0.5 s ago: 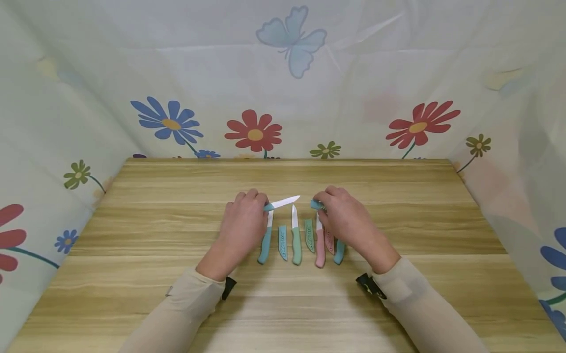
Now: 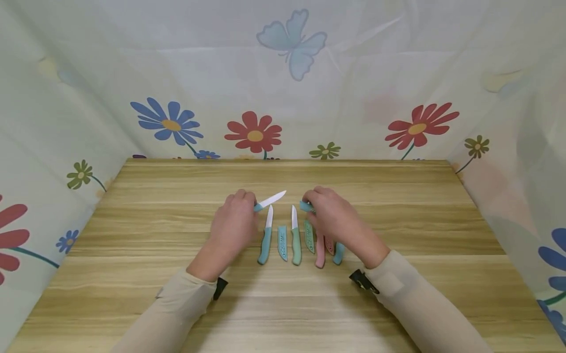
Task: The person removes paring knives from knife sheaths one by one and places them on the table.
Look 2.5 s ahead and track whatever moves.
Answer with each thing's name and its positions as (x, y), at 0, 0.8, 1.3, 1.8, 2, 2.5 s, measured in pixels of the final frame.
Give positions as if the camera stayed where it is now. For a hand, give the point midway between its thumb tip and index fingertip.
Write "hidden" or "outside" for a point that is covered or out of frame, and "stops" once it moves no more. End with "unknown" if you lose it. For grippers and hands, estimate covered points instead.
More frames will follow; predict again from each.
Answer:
blue-handled paring knife with white blade: (262, 205) (244, 207) (238, 211) (236, 219) (238, 221) (240, 225)
blue knife sheath: (308, 207) (280, 206) (263, 220) (252, 239) (250, 241) (249, 244)
left hand: (250, 211) (233, 215) (229, 217) (226, 222) (228, 224) (231, 225)
right hand: (299, 207) (270, 205) (252, 213) (243, 220) (244, 223) (247, 226)

